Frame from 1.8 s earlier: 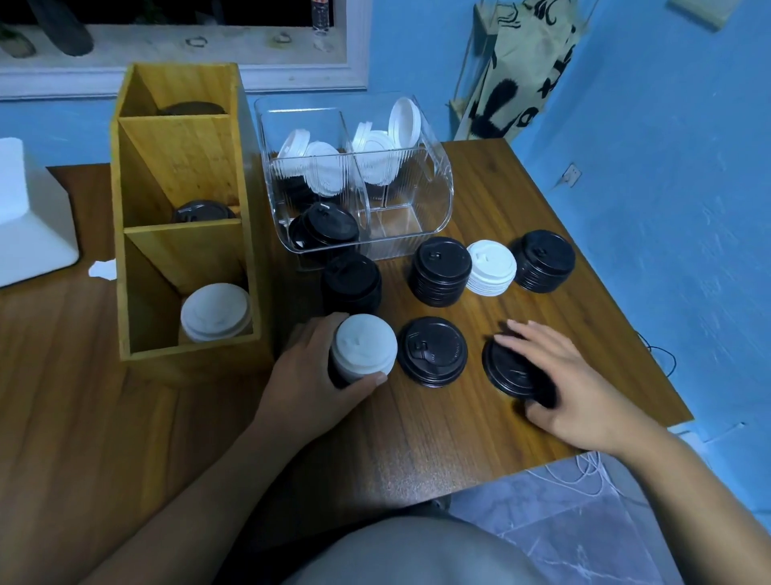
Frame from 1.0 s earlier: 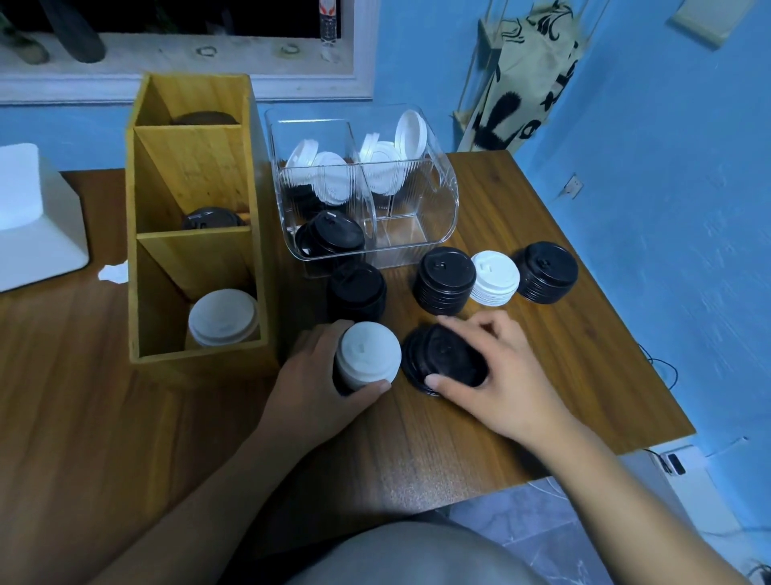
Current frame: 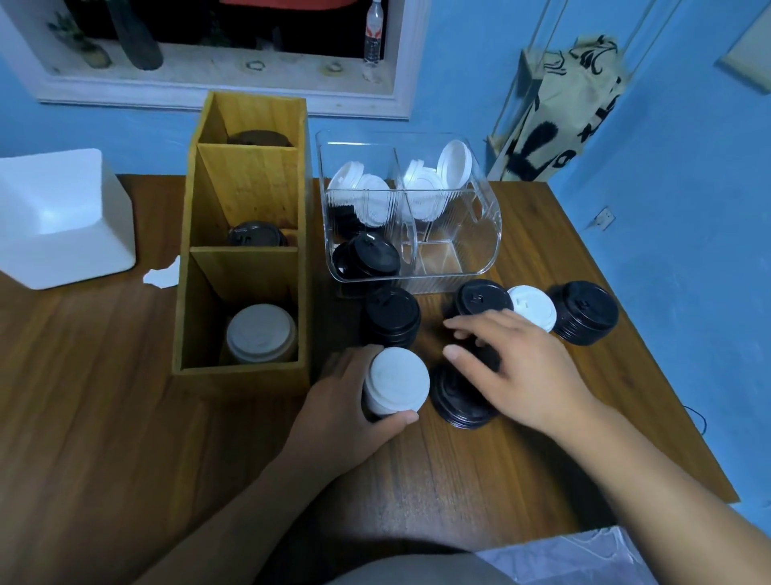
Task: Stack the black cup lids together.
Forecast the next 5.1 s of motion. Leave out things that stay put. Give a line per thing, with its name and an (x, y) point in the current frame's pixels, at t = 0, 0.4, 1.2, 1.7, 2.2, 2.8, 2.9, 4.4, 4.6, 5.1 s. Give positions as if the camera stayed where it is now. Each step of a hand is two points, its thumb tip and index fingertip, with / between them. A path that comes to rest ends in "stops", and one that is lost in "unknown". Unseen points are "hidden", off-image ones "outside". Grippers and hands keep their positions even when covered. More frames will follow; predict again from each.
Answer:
black cup lid: (375, 253) (375, 253) (365, 225) (531, 384) (536, 412) (466, 387) stops
black cup lid: hidden hidden hidden (366, 256) (366, 256) (366, 256) (366, 256) (347, 233) (410, 253) (547, 393)
right hand: (450, 348)/(445, 320) (409, 237)/(400, 226) (361, 267)/(348, 200) (510, 421)/(510, 342) (520, 443)/(528, 376) (459, 415)/(449, 352) (447, 408)/(445, 353) (350, 266)/(358, 223) (389, 286)/(401, 224) (518, 405)/(554, 362)

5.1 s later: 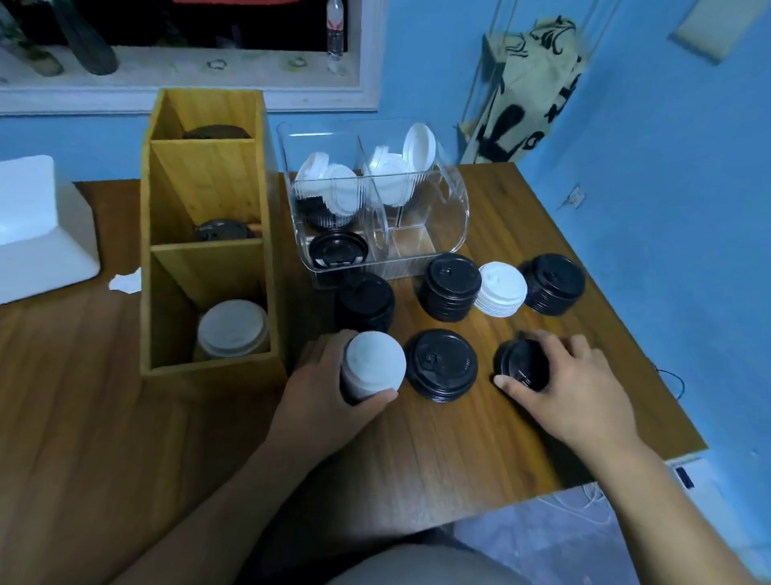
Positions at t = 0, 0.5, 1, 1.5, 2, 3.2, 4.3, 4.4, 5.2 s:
black cup lid: (523, 364) (522, 376) (439, 354) (431, 356) (439, 363) (439, 363) (439, 363) (439, 363) hidden
black cup lid: (337, 250) (337, 250) (337, 250) (337, 250) (337, 250) (507, 321) (502, 347) (468, 349) (434, 354)
right hand: (496, 378)/(528, 334) (505, 392)/(516, 343) (415, 364)/(440, 313) (410, 365)/(429, 323) (376, 263)/(374, 245) (516, 345)/(519, 352) (481, 357)/(499, 320) (443, 365)/(460, 318) (414, 373)/(418, 329)

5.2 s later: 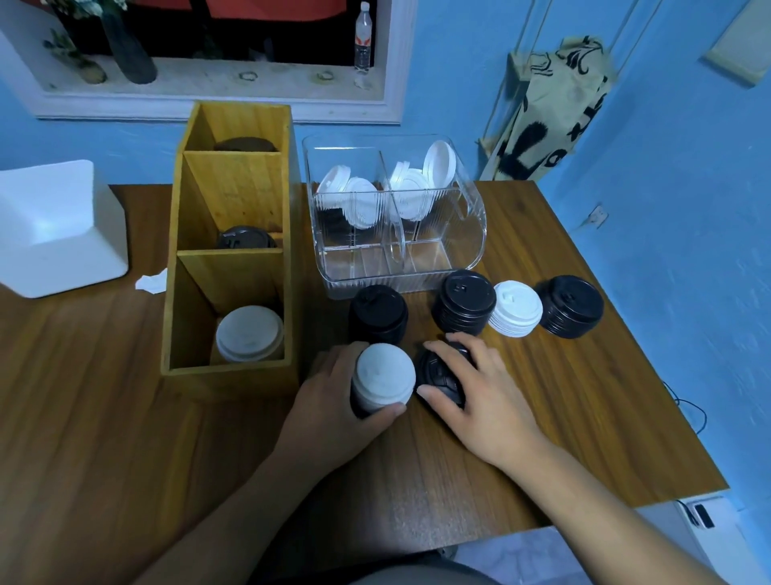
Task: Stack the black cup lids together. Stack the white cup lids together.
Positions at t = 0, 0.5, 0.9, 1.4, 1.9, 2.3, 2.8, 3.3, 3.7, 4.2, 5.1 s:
white cup lid: (412, 195) (412, 195) (412, 195) (411, 184) (491, 226) (533, 385) (533, 398) (554, 379) (468, 357) (380, 376) (387, 370)
white cup lid: hidden hidden hidden hidden (516, 244) (558, 421) (548, 440) (548, 440) (548, 440) (548, 440) (517, 399)
right hand: (423, 388)/(429, 344) (460, 230)/(455, 210) (385, 162)/(399, 159) (402, 164)/(401, 158) (526, 234)/(524, 214) (568, 396)/(560, 385) (538, 434)/(511, 373) (540, 382)/(558, 347) (455, 380)/(468, 326) (362, 399)/(366, 342) (497, 415)/(512, 373)

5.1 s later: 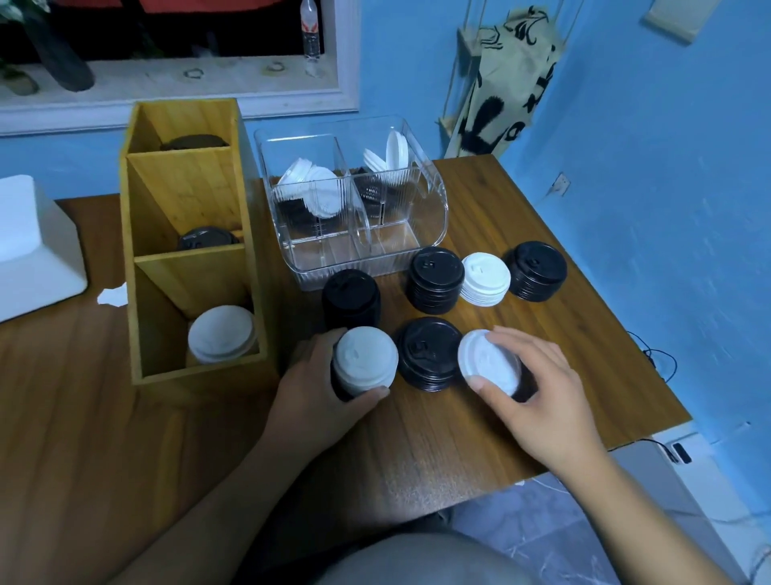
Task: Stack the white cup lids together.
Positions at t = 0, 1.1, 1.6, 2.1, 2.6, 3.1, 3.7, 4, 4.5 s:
white cup lid: (489, 363) (366, 355) (366, 355) (366, 355) (366, 355) (366, 355) hidden hidden hidden
white cup lid: (396, 152) (396, 152) (407, 188) (421, 235) (507, 364) (498, 338) (365, 356) (361, 359) (358, 354)
right hand: (473, 381)/(484, 340) (368, 247)/(368, 247) (370, 159)/(380, 150) (448, 236)/(436, 240) (544, 357)/(528, 357) (477, 361)/(495, 308) (355, 381)/(344, 330) (348, 382)/(337, 331) (381, 173)/(384, 179)

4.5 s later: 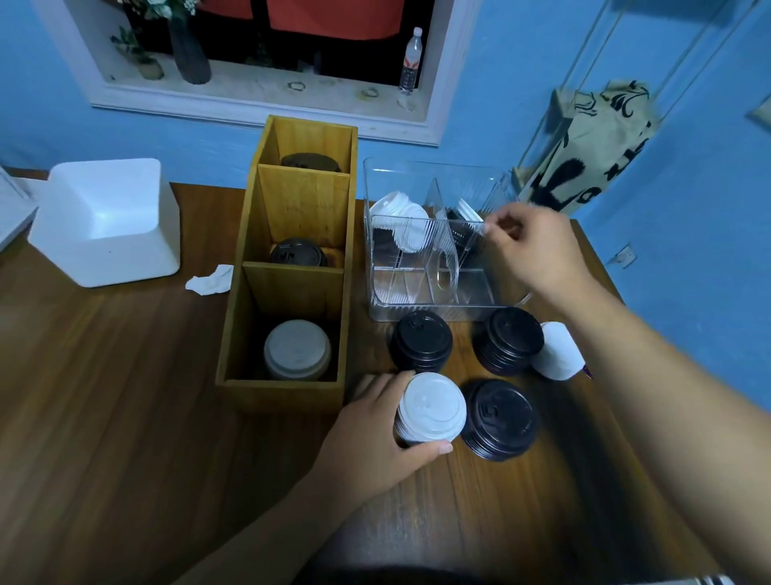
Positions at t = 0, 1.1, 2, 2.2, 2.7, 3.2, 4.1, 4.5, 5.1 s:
white cup lid: (469, 215) (567, 406) (476, 408) (434, 407) (427, 405) (431, 397) stops
white cup lid: (388, 209) (388, 209) (388, 209) (388, 209) (388, 209) (388, 209) (386, 200) (468, 270) (553, 456)
right hand: (486, 226)/(486, 232) (607, 413)/(584, 400) (458, 431)/(472, 372) (419, 433)/(422, 372) (403, 434)/(409, 376) (449, 285)/(445, 278) (380, 206)/(390, 192) (475, 299)/(484, 264) (535, 483)/(579, 436)

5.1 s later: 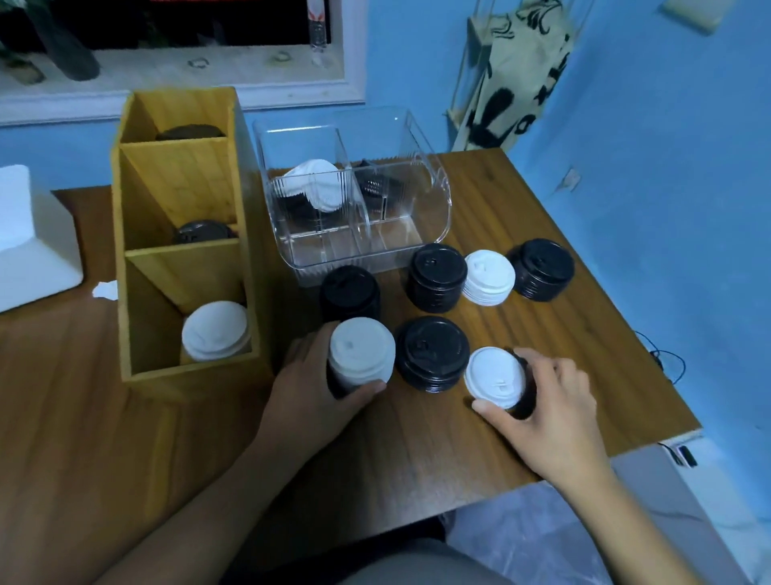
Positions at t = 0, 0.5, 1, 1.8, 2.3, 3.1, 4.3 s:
white cup lid: (495, 378) (497, 389) (403, 348) (356, 350) (362, 346) stops
white cup lid: (323, 186) (323, 186) (323, 186) (323, 186) (323, 186) (317, 175) (501, 375)
right hand: (477, 405)/(513, 354) (477, 414)/(484, 344) (388, 370)/(394, 312) (322, 380)/(338, 326) (316, 283)/(327, 271) (321, 168)/(316, 155) (484, 401)/(489, 347)

